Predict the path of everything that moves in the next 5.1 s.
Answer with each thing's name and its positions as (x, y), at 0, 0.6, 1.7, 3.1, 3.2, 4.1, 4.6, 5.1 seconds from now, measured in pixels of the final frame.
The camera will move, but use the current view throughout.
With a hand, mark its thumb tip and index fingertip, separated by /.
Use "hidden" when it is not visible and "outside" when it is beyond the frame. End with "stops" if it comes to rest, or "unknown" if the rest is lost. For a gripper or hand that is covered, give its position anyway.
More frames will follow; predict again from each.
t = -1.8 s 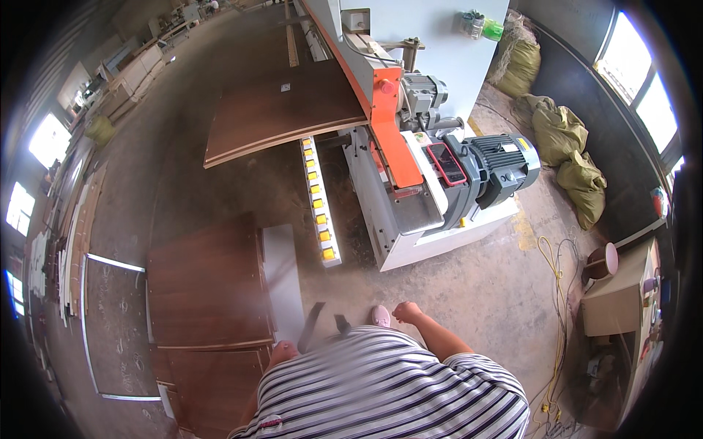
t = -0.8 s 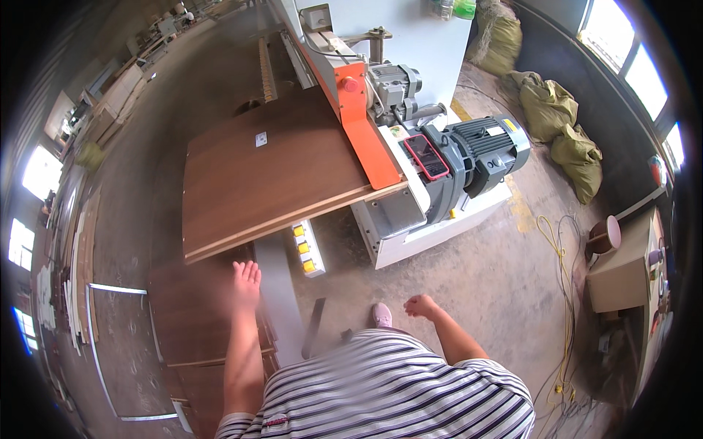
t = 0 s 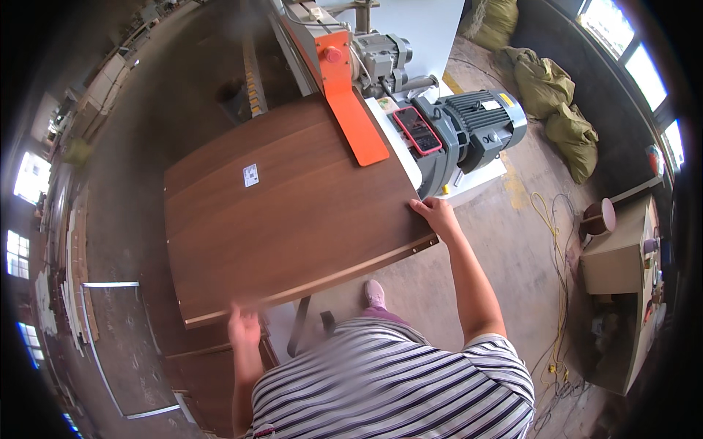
pair of square brown wooden panels: (291, 209) (305, 225) (245, 265) (208, 417) (211, 417) (224, 410) stops
narrow brown wooden panel: hidden hidden (238, 74) (238, 74) (238, 74) (238, 74) (269, 160) (235, 254)
left hand: (231, 303)/(238, 297) (205, 314)/(216, 309) (219, 321)/(229, 318) (273, 426)/(271, 413) (280, 428)/(285, 421) (310, 385)/(313, 381) (265, 363)/(267, 360) (184, 325)/(193, 304)
right hand: (415, 201)/(423, 210) (404, 242)/(401, 248) (405, 214)/(404, 213) (239, 374)/(238, 365) (255, 381)/(253, 372) (303, 288)/(304, 292) (322, 149)/(323, 148) (265, 281)/(261, 274)

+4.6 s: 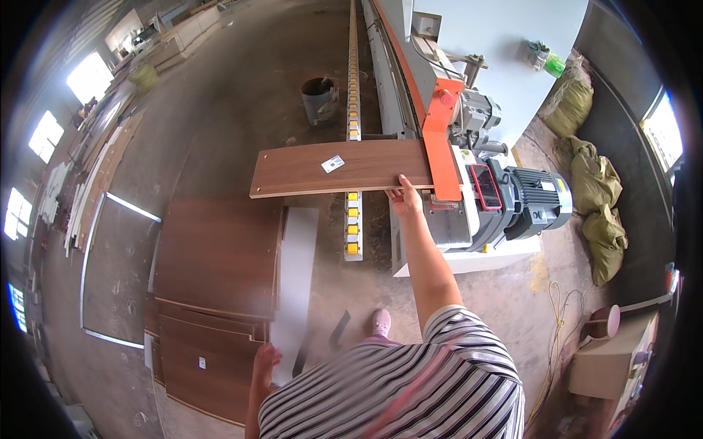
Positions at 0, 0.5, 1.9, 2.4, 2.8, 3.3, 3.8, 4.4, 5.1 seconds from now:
narrow brown wooden panel: (341, 168) (287, 239) (194, 311) (159, 311) (163, 326) (172, 344) (187, 345) (234, 337) (273, 311)
left hand: (272, 348)/(273, 346) (228, 281)/(242, 266) (126, 335)/(134, 321) (83, 346)/(86, 331) (88, 345)/(87, 325) (84, 342)/(87, 346) (93, 346)/(96, 350) (195, 322)/(199, 317) (251, 327)/(253, 325)
right hand: (402, 176)/(401, 176) (332, 268)/(327, 262) (294, 322)/(291, 326) (300, 323)/(290, 324) (305, 325)/(291, 321) (305, 308)/(295, 302) (296, 324)/(296, 329) (323, 325)/(307, 310) (303, 323)/(294, 310)

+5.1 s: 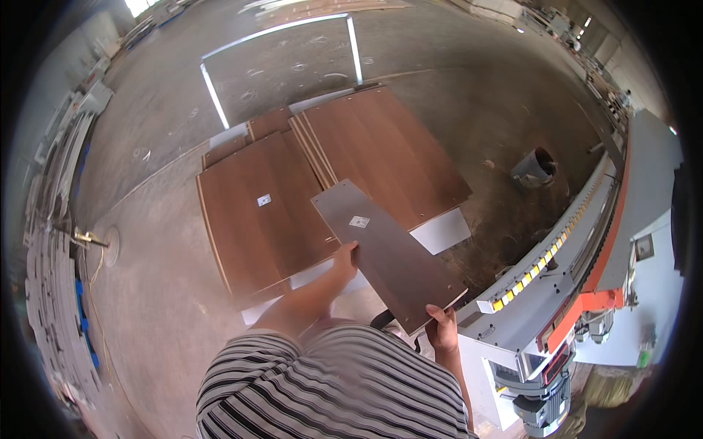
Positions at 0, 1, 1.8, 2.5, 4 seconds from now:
narrow brown wooden panel: (384, 255) (292, 194) stops
left hand: (356, 242)/(357, 242) (294, 238)/(292, 241) (342, 270)/(341, 270) (368, 288)/(364, 284) (383, 315)/(379, 313)
right hand: (432, 307)/(434, 290) (395, 273)/(386, 272) unknown

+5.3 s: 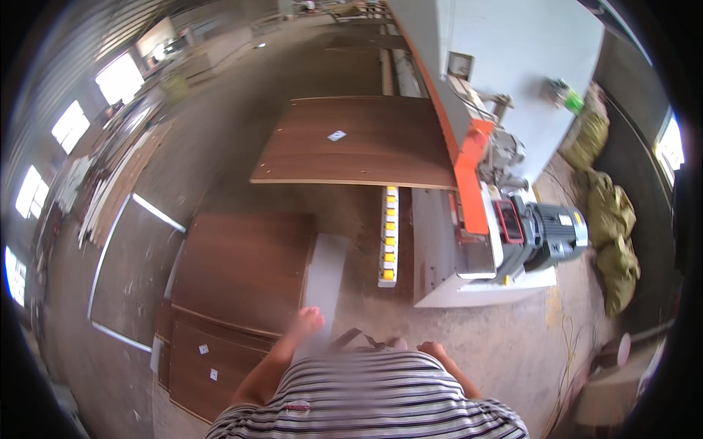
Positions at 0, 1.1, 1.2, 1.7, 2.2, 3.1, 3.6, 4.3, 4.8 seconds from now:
pair of large brown wooden panels: (360, 140) (371, 213) (371, 226) (349, 262) (319, 276) (256, 267) (243, 272) stops
left hand: (316, 313)/(319, 312) (291, 262)/(301, 261) (288, 278)/(298, 275) (284, 326)/(293, 322) (259, 335)/(268, 331) (253, 319)/(254, 320) (319, 381)/(317, 381) (309, 354)/(308, 355) (310, 358)/(308, 359)
right hand: (416, 350)/(420, 354) (494, 257)/(498, 262) (491, 261)/(496, 267) (501, 291)/(493, 296) (451, 298)/(459, 297) (313, 292)/(313, 300) (362, 327)/(363, 330) (417, 342)/(418, 338) (418, 343)/(418, 342)

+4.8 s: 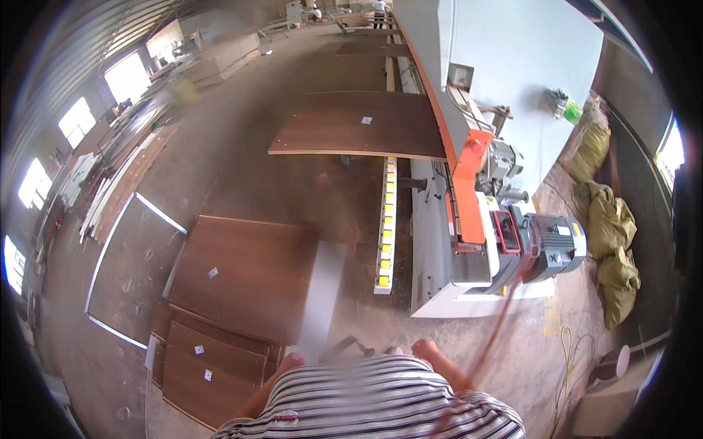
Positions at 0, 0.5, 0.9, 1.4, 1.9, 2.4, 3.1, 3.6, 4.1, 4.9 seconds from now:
pair of large brown wooden panels: (360, 124) (360, 124) (360, 124) (360, 124) (370, 230) (358, 267) (324, 288) (266, 273) (247, 276) (247, 276)
left hand: (306, 364)/(304, 365) (307, 366)/(305, 369) (317, 351)/(316, 355) (310, 347)/(313, 346) (263, 274)/(280, 270) (253, 316)/(267, 312) (254, 344)/(263, 341) (250, 330)/(252, 331) (296, 388)/(292, 390) (308, 350)/(305, 347)
right hand: (416, 355)/(416, 354) (420, 353)/(422, 354) (437, 352)/(439, 351) (465, 317)/(463, 322) (503, 268)/(503, 279) (503, 300)/(495, 310) (430, 302)/(440, 301) (326, 299)/(328, 306) (347, 337)/(348, 341) (423, 354)/(426, 355)

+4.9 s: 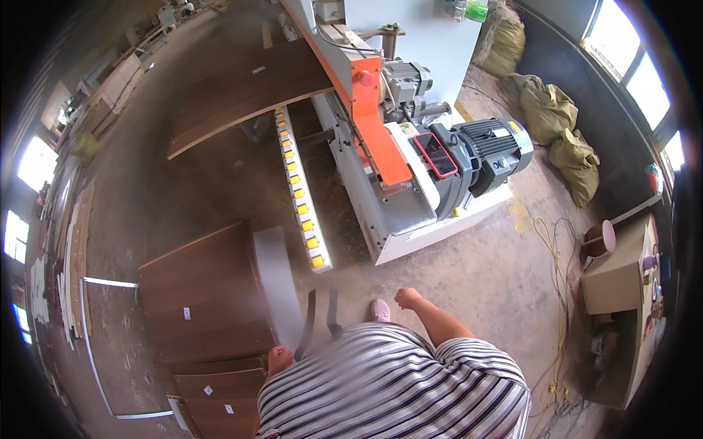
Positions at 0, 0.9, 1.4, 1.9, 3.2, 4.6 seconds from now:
pair of large brown wooden panels: (250, 90) (250, 90) (250, 90) (250, 90) (235, 320) (213, 414)
left hand: (289, 350)/(285, 347) (303, 350)/(299, 350) (282, 340)/(281, 338) (226, 300)/(239, 293) (237, 373)/(238, 365) (279, 424)/(281, 420)
right hand: (398, 303)/(402, 303) (406, 294)/(405, 290) (402, 296)/(402, 294) (433, 236)/(430, 242) (416, 223)/(420, 220) (268, 314)/(267, 310)

